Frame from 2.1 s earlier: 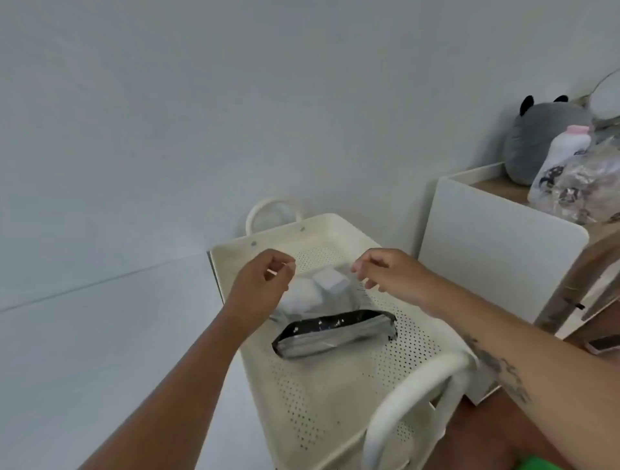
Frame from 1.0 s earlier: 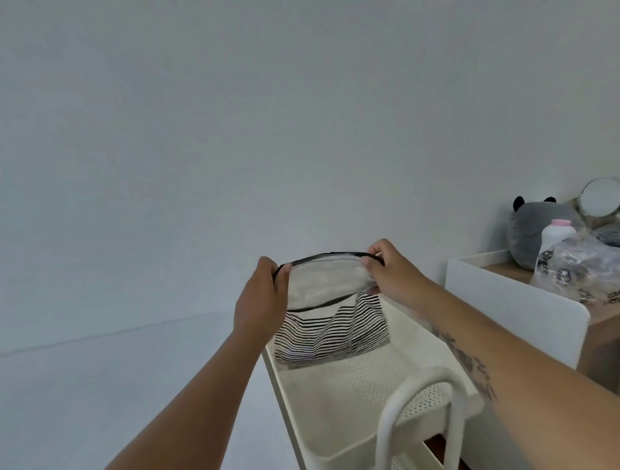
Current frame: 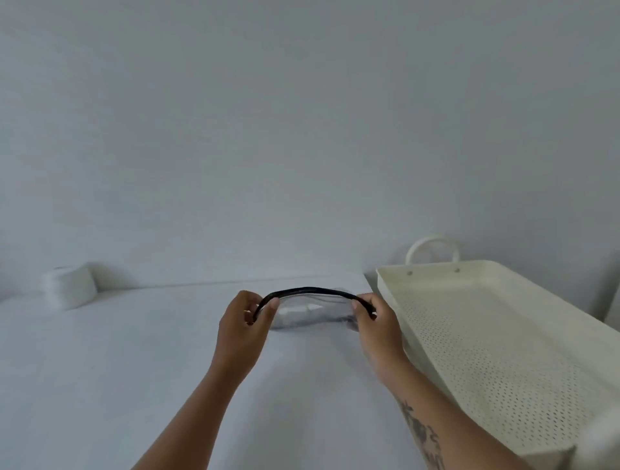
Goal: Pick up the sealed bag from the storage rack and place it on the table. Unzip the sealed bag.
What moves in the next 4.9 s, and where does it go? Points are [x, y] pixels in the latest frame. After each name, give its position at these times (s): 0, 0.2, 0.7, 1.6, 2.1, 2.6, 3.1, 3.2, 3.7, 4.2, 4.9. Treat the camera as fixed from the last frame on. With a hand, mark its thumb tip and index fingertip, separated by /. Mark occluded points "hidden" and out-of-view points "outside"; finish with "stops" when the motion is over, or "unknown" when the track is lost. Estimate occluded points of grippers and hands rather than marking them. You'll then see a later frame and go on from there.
clear striped zip bag with white items inside: [312, 310] [307, 320] [300, 322] [302, 320] [305, 319] [295, 319] [283, 318] [283, 316] [298, 318] [294, 320] [280, 322]
left hand: [274, 301]/[263, 311] [270, 330]/[264, 333] [255, 332]/[263, 332] [252, 324]/[250, 319] [260, 324]/[264, 323] [299, 360]/[287, 315] [297, 345]/[296, 328] [293, 339]/[292, 328] [281, 331]/[284, 328] [303, 342]/[303, 330] [300, 341]/[300, 341]
right hand: [354, 303]/[351, 307] [350, 321]/[345, 323] [346, 329]/[338, 319] [354, 327]/[346, 317] [361, 334]/[350, 328] [340, 332]/[336, 332] [331, 324]/[324, 327] [330, 328]/[325, 321] [333, 334]/[329, 333] [330, 339]/[328, 342] [309, 336]/[308, 339]

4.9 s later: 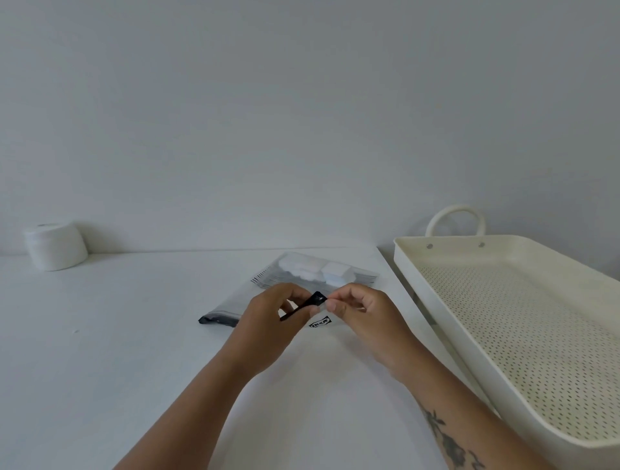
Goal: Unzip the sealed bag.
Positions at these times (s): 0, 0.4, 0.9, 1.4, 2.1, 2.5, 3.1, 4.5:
clear striped zip bag with white items inside: [291, 286] [291, 287] [294, 289] [295, 287] [297, 286] [299, 287] [300, 288] [316, 291]
left hand: [316, 306]/[316, 306] [317, 310]/[315, 312] [317, 314]/[313, 320] [317, 318]/[315, 320] [311, 322]/[310, 317] [314, 323]/[311, 320] [306, 334]/[305, 324] [305, 321]/[303, 308]
right hand: [326, 301]/[325, 304] [324, 305]/[324, 311] [323, 307]/[323, 312] [323, 311]/[324, 318] [324, 311]/[324, 314] [321, 314]/[324, 319] [325, 315]/[326, 320] [336, 308]/[328, 317]

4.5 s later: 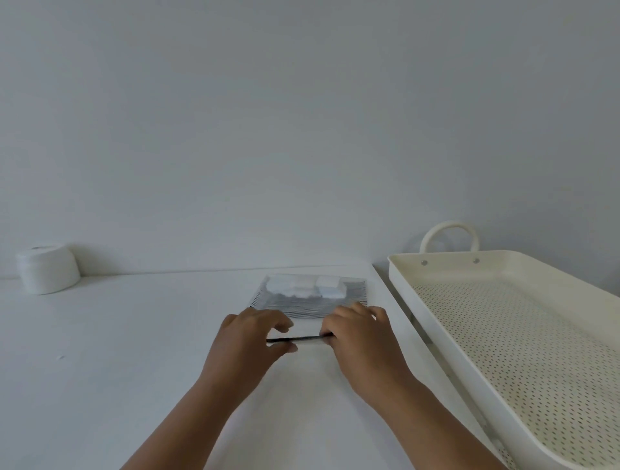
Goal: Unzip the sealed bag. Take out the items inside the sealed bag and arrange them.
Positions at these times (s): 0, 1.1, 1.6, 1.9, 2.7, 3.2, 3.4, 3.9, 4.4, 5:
clear striped zip bag with white items inside: [308, 310] [317, 309] [322, 311] [323, 311] [327, 310] [312, 319] [304, 325] [310, 341] [330, 364] [315, 356]
left hand: [297, 342]/[294, 329] [296, 334]/[296, 337] [289, 334]/[291, 337] [294, 339]/[294, 334] [291, 348]/[291, 318] [292, 348]/[289, 360] [320, 385]/[297, 378] [302, 353]/[295, 327] [305, 333]/[305, 338] [271, 348]/[263, 313]
right hand: [329, 328]/[321, 337] [307, 338]/[302, 327] [316, 337]/[314, 328] [314, 336]/[314, 345] [317, 344]/[322, 349] [329, 347]/[335, 350] [332, 332]/[334, 341] [307, 353]/[325, 317] [340, 333]/[344, 331] [286, 315]/[283, 297]

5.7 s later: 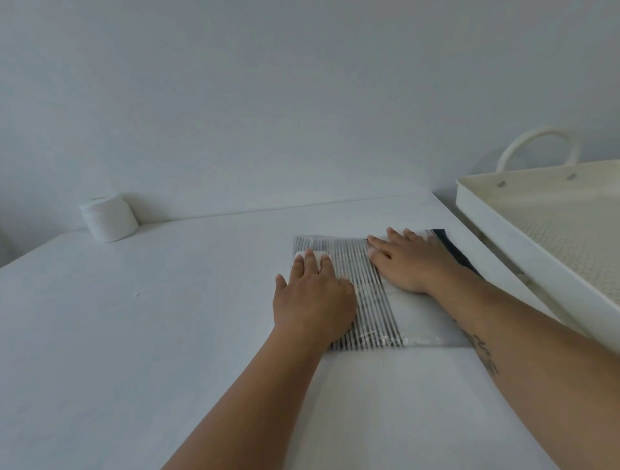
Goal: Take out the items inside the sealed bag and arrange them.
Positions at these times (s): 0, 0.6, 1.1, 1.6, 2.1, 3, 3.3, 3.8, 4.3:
clear striped zip bag with white items inside: [381, 291] [384, 291] [387, 292] [386, 329] [386, 328] [388, 335] [392, 328] [383, 324] [387, 330]
left hand: [339, 275]/[323, 248] [338, 274]/[324, 247] [344, 279]/[326, 251] [374, 294]/[359, 258] [374, 295]/[359, 263] [348, 246]/[336, 221] [333, 310]/[329, 273] [343, 328]/[332, 291] [332, 288]/[322, 264]
right hand: [372, 249]/[369, 232] [355, 245]/[342, 226] [397, 256]/[389, 238] [398, 287]/[391, 259] [398, 283]/[390, 257] [391, 228]/[385, 201] [360, 307]/[353, 278] [388, 319]/[388, 282] [409, 233]/[401, 206]

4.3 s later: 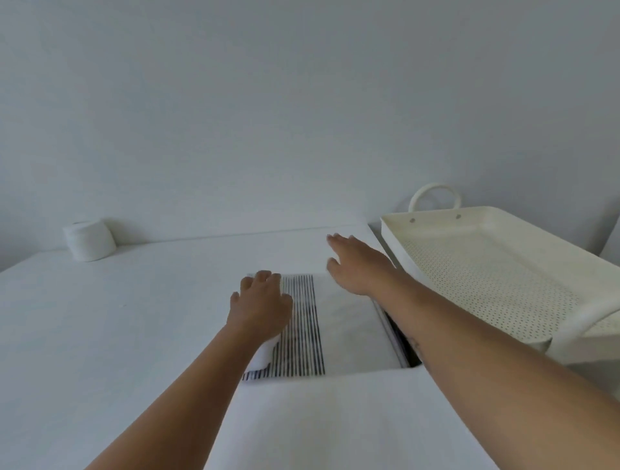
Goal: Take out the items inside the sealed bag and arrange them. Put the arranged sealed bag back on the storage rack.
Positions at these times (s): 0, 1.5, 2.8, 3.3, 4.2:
clear striped zip bag with white items inside: [320, 323] [306, 344] [308, 328] [319, 299] [438, 204]
left hand: [282, 294]/[276, 278] [303, 314]/[281, 290] [312, 369]/[301, 347] [307, 311]/[295, 320] [411, 121]/[405, 128]
right hand: [332, 256]/[330, 237] [320, 302]/[312, 286] [333, 363]/[330, 338] [345, 304]/[342, 312] [477, 113]/[476, 109]

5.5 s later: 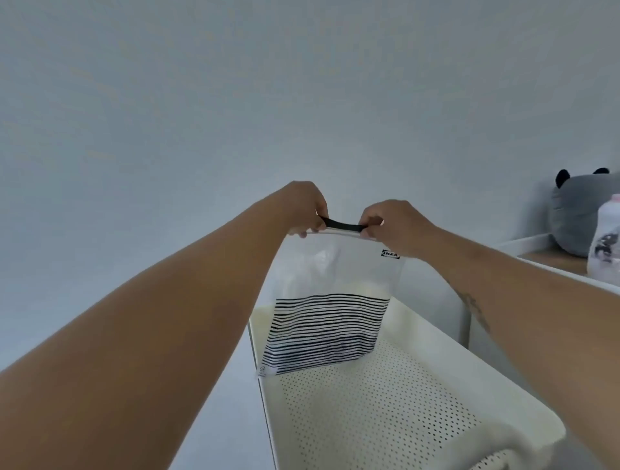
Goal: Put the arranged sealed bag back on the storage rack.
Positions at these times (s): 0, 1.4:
clear striped zip bag with white items inside: [329, 296] [350, 361]
left hand: [318, 227]/[323, 230] [360, 403]/[360, 398]
right hand: [364, 232]/[362, 234] [413, 396]/[405, 395]

